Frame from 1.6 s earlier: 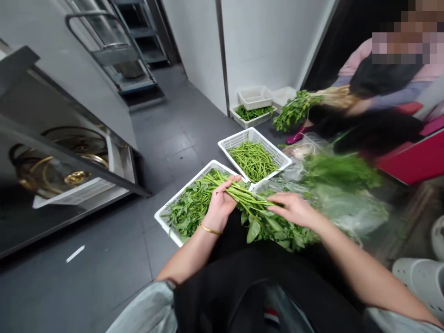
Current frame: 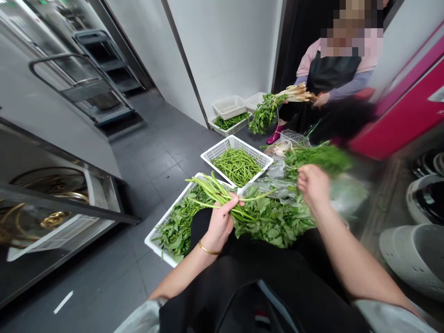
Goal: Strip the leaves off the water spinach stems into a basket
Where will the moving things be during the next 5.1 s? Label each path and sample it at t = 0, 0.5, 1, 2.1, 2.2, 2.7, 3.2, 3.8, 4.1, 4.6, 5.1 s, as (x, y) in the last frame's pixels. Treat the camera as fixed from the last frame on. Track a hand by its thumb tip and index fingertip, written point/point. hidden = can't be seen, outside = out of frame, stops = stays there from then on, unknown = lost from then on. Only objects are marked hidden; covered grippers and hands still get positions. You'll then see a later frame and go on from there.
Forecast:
bunch of water spinach stems: (232, 205) (234, 209) (234, 210) (225, 210) (225, 211) (225, 208) (228, 205) (226, 209) (228, 206) (232, 211) (225, 208)
left hand: (240, 197)/(238, 198) (230, 196)/(227, 197) (225, 197)/(223, 198) (210, 200)/(208, 194) (211, 201)/(209, 194) (222, 198)/(220, 196) (225, 195)/(226, 196) (223, 205)/(223, 202) (224, 198)/(223, 198) (228, 197)/(227, 198) (223, 195)/(222, 196)
right hand: (294, 170)/(292, 176) (285, 175)/(280, 183) (260, 217)/(266, 220) (306, 201)/(294, 187) (288, 205)/(278, 193) (301, 180)/(299, 190) (302, 162)/(300, 172) (262, 204)/(265, 206) (279, 213)/(280, 214) (275, 233)/(282, 243) (263, 242)/(267, 248)

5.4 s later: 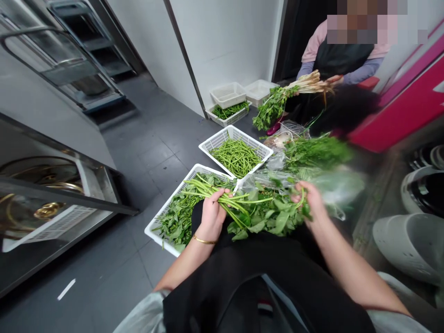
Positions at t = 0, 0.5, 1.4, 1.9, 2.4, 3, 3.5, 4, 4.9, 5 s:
bunch of water spinach stems: (228, 201) (228, 199) (229, 205) (224, 199) (208, 198) (225, 190) (224, 176) (224, 174) (226, 174) (223, 172)
left hand: (224, 189)/(223, 191) (227, 189)/(227, 190) (229, 195)/(231, 197) (234, 200)/(231, 202) (219, 198)/(222, 200) (239, 186)/(233, 187) (234, 174)/(234, 174) (229, 163)/(227, 169) (227, 163)/(226, 166) (225, 162)/(225, 166)
right hand: (297, 184)/(300, 195) (249, 210)/(256, 213) (245, 213)/(248, 214) (244, 218)/(249, 219) (276, 205)/(279, 207) (232, 205)/(240, 207) (238, 177)/(240, 184) (242, 141)/(242, 139) (238, 158)/(241, 158) (227, 178)/(231, 178)

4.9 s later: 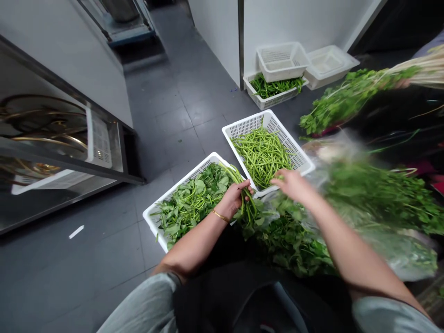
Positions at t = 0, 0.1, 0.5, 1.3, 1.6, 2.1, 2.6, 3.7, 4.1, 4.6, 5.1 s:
bunch of water spinach stems: (245, 195) (243, 191) (241, 191) (250, 248) (286, 297) (274, 275) (280, 270) (261, 267) (228, 277) (229, 280) (244, 274)
left hand: (252, 180)/(249, 184) (249, 177)/(248, 183) (252, 185)/(252, 186) (267, 249)/(264, 241) (297, 308)/(292, 294) (299, 294)/(293, 283) (309, 292)/(300, 288) (291, 304)/(284, 278) (270, 300)/(261, 271) (270, 319)/(261, 286) (283, 309)/(273, 284)
right hand: (270, 181)/(273, 179) (245, 204)/(250, 203) (283, 172)/(286, 176) (289, 292)/(292, 291) (325, 328)/(316, 302) (281, 306)/(280, 277) (300, 284)/(300, 272) (309, 295)/(296, 276) outside (309, 331)/(304, 317) (287, 321)/(293, 306)

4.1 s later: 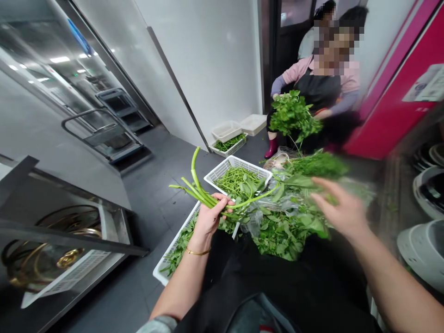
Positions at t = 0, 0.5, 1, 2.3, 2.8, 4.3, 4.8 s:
bunch of water spinach stems: (210, 201) (214, 208) (223, 210) (206, 222) (201, 219) (221, 218) (213, 217)
left hand: (228, 200)/(227, 200) (231, 207)/(231, 208) (239, 206)/(238, 210) (196, 205)/(200, 216) (201, 209)/(206, 219) (216, 203)/(219, 206) (224, 211)/(222, 217)
right hand: (315, 195)/(312, 182) (259, 217)/(264, 222) (254, 225)/(258, 222) (260, 218)/(264, 221) (271, 201)/(273, 205) (254, 228)/(254, 225) (262, 208)/(265, 209)

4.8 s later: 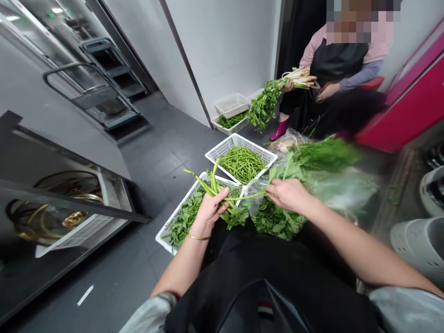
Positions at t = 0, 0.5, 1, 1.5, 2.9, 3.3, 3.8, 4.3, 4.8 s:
bunch of water spinach stems: (217, 194) (213, 197) (225, 195) (210, 193) (210, 195) (206, 199) (213, 196) (187, 193) (189, 185)
left hand: (229, 189)/(226, 195) (228, 195)/(224, 196) (238, 194)/(235, 198) (205, 175)/(203, 183) (204, 182)/(203, 188) (203, 185)/(201, 194) (204, 180)/(204, 190) (179, 178)/(178, 186) (173, 168)/(168, 181)
right hand: (269, 190)/(271, 191) (309, 169)/(310, 180) (257, 195)/(257, 201) (338, 173)/(343, 187) (253, 202)/(251, 194) (279, 173)/(276, 179) (237, 202)/(234, 196) (265, 220)/(264, 223) (265, 189)/(261, 183)

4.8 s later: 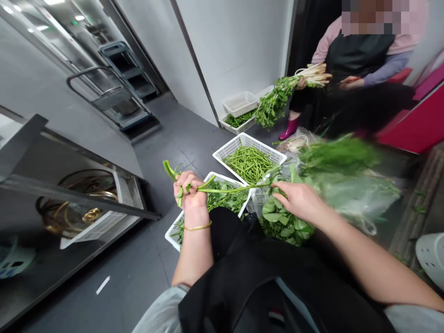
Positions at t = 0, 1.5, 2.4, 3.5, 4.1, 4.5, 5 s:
bunch of water spinach stems: (198, 188) (209, 192) (225, 192) (239, 159) hidden hidden hidden
left hand: (182, 173)/(177, 186) (201, 178)/(197, 187) (221, 180)/(222, 188) (228, 149)/(233, 149) (172, 196)/(169, 188) (209, 231)/(197, 227) (213, 227)/(211, 232)
right hand: (275, 195)/(271, 189) (255, 202)/(252, 200) (250, 212)/(252, 218) (258, 193)/(259, 199) (210, 180)/(210, 183) (198, 220)/(190, 217) (287, 204)/(290, 207)

